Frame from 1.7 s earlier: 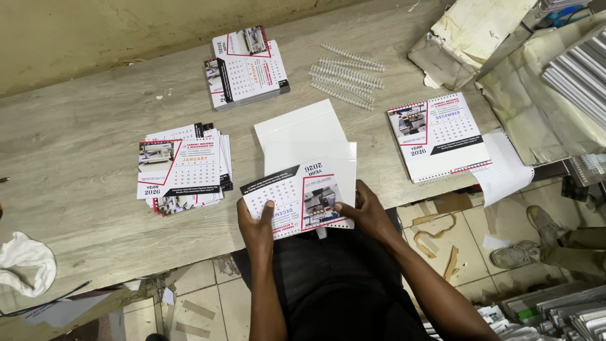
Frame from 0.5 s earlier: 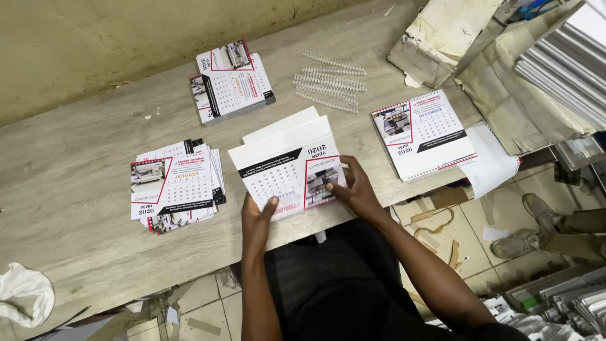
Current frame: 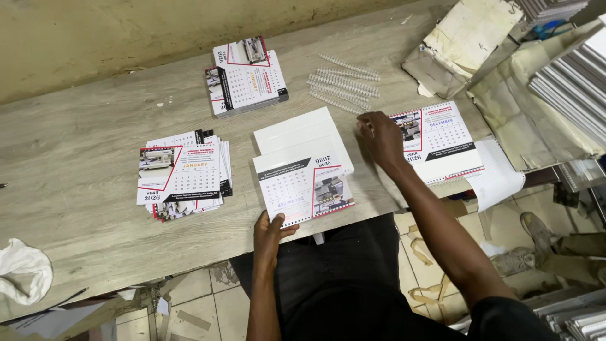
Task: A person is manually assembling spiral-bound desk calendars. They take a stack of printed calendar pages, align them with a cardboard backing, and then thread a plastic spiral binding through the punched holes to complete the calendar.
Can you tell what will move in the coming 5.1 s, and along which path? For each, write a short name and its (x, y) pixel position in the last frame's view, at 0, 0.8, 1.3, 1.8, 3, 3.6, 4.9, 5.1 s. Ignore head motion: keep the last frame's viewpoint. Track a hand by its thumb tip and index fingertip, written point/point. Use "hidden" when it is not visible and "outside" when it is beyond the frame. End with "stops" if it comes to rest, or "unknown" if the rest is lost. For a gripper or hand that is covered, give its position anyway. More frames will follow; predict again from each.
printed calendar page set: (305, 190) (304, 189) (302, 188) (301, 188) (313, 174) (311, 168) stops
white cardboard backing: (296, 154) (297, 153) (293, 154) (292, 153) (303, 139) (302, 132) (307, 131) (308, 131)
white spiral binding coil: (337, 104) (390, 153) (290, 229) (286, 229) (325, 200) (321, 195) stops
left hand: (282, 214)/(285, 212) (291, 237)/(291, 229) (288, 243)/(289, 229) (282, 227)/(289, 228) (293, 202)/(298, 216) (297, 199)/(295, 202) stops
right hand: (361, 124)/(359, 118) (385, 158)/(383, 148) (297, 229)/(293, 222) (292, 231)/(286, 225) (322, 198)/(323, 209) (333, 190)/(337, 199) (340, 195)/(344, 183) (339, 191)/(343, 183)

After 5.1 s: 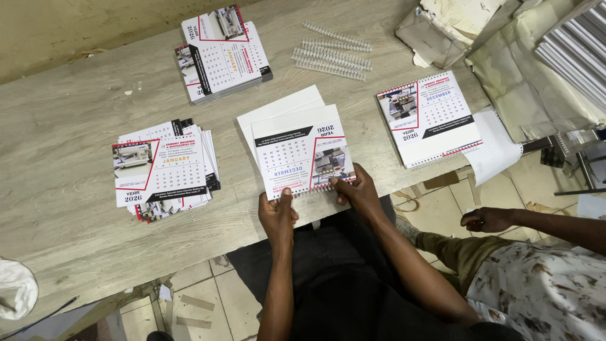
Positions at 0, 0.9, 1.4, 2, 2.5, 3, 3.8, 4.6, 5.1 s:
printed calendar page set: (303, 158) (439, 127) (430, 128) stops
white cardboard backing: (294, 119) (418, 89) (410, 92) stops
white spiral binding coil: (314, 189) (452, 154) (446, 157) stops
printed calendar page set: (160, 170) (160, 170) (160, 170) (156, 171) (97, 172) (323, 248) (356, 163) (307, 155) (297, 152)
white cardboard backing: (279, 104) (279, 104) (279, 104) (279, 104) (279, 104) (279, 104) (285, 150) (308, 142) (298, 147)
left hand: (287, 189)/(283, 195) (263, 198)/(266, 195) (232, 197)/(228, 192) (204, 179)/(190, 182) (63, 195)/(70, 203) (293, 251)/(313, 237) (279, 201)/(261, 184) (262, 177)/(264, 171) (275, 168)/(269, 162)
right hand: (332, 181)/(336, 171) (458, 141)/(457, 143) (356, 162)/(360, 162) (340, 178)/(338, 175) (350, 177)/(347, 172) (340, 249)/(320, 237) (399, 162)/(393, 150) (343, 147)/(347, 133) (326, 154)/(323, 139)

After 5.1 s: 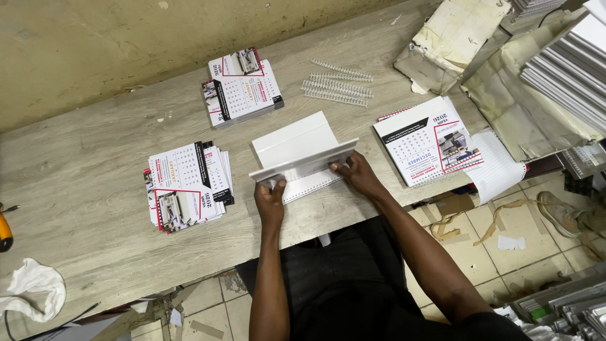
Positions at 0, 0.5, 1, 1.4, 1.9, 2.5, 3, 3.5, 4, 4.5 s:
printed calendar page set: (305, 168) (306, 185) (304, 187) (302, 187) (304, 185) (302, 184) (304, 185) (305, 185) (316, 172) (314, 172)
white cardboard backing: (304, 159) (296, 148) (293, 151) (292, 151) (293, 150) (292, 151) (294, 150) (293, 150) (302, 138) (301, 138)
white spiral binding coil: hidden (334, 96) (325, 98) (329, 114) (343, 186) (288, 225) (288, 222) (313, 207) (326, 194) (326, 193)
left hand: (285, 181)/(280, 176) (285, 215)/(290, 215) (285, 215)/(290, 216) (276, 213)/(288, 213) (290, 238)/(293, 220) (290, 234)/(293, 219) (289, 226)/(294, 221) (287, 221)/(293, 221) (297, 207)/(302, 214) (296, 206)/(299, 214)
right hand: (332, 169)/(329, 156) (331, 184)/(335, 172) (348, 109)/(350, 107) (348, 127)/(342, 106) (358, 183)/(354, 176) (298, 221)/(289, 217) (301, 222)/(292, 219) (305, 235)/(310, 234) (306, 202)/(316, 207) (304, 203)/(313, 205)

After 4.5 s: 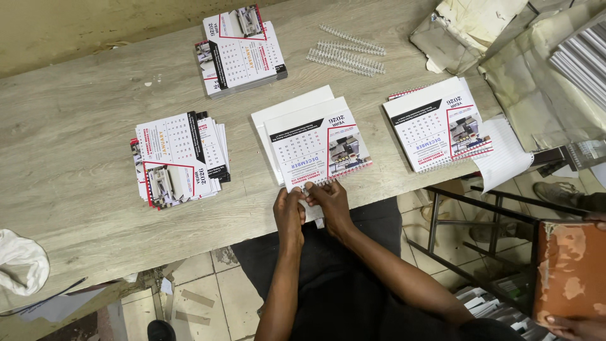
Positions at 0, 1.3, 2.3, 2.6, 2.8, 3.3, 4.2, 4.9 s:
printed calendar page set: (320, 152) (325, 152) (326, 192) (328, 193) (328, 191) (331, 187) stops
white cardboard backing: (306, 114) (309, 115) (311, 151) (313, 151) (313, 150) (315, 148) (318, 146) (322, 149)
white spiral binding coil: (333, 177) (340, 178) (343, 213) stops
left hand: (298, 188)/(301, 196) (304, 195)/(309, 200) (306, 232)/(311, 236) (308, 233)/(311, 233) (308, 229)/(310, 232) (310, 228)/(312, 229) stops
right hand: (307, 184)/(315, 186) (312, 189)/(319, 187) (312, 228)/(319, 230) (316, 230)/(322, 235) (312, 225)/(316, 232) stops

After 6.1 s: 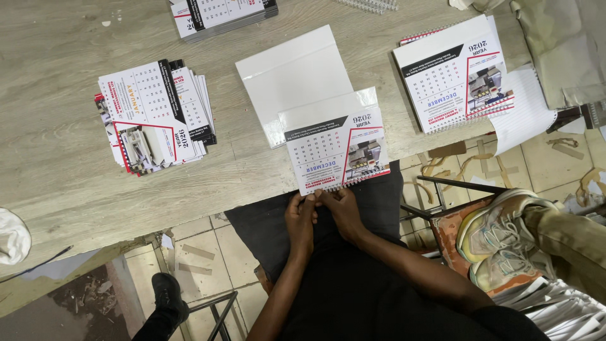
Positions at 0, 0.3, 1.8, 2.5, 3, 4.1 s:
left hand: (311, 194)/(312, 192) (310, 195)/(312, 192) (312, 195)/(302, 192) (308, 194)/(300, 192) (306, 195)/(299, 195) (306, 193)/(307, 193)
right hand: (313, 189)/(314, 197) (311, 191)/(314, 196) (356, 182)/(396, 165) (358, 179)/(391, 166) (359, 178)/(388, 168) (333, 192)/(340, 185)

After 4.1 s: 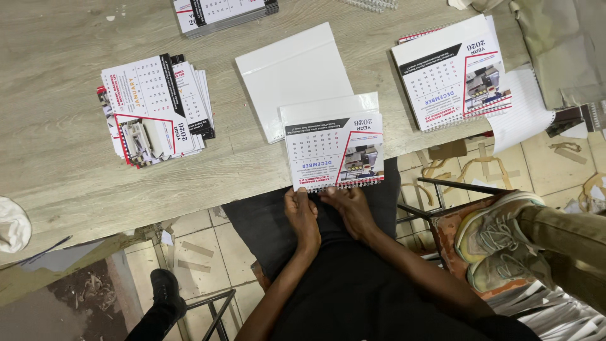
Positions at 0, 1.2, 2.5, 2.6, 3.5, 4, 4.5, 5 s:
printed calendar page set: (334, 152) (333, 148) (333, 151) (331, 150) (313, 155) stops
white cardboard backing: (329, 108) (323, 104) (326, 106) (324, 105) (304, 112) stops
white spiral binding coil: (341, 186) (344, 181) (343, 184) (339, 183) (325, 188) stops
left hand: (302, 189)/(304, 189) (306, 181)/(316, 194) (324, 186)/(323, 194) (320, 186)/(320, 194) (314, 185)/(315, 195) (329, 190)/(329, 197) (330, 184)/(334, 201) (333, 187)/(337, 193)
right hand: (330, 188)/(337, 182) (320, 183)/(320, 194) (334, 182)/(333, 191) (330, 183)/(330, 190) (329, 182)/(328, 192) (335, 181)/(335, 192) (350, 175)/(349, 180) (346, 181)/(350, 183)

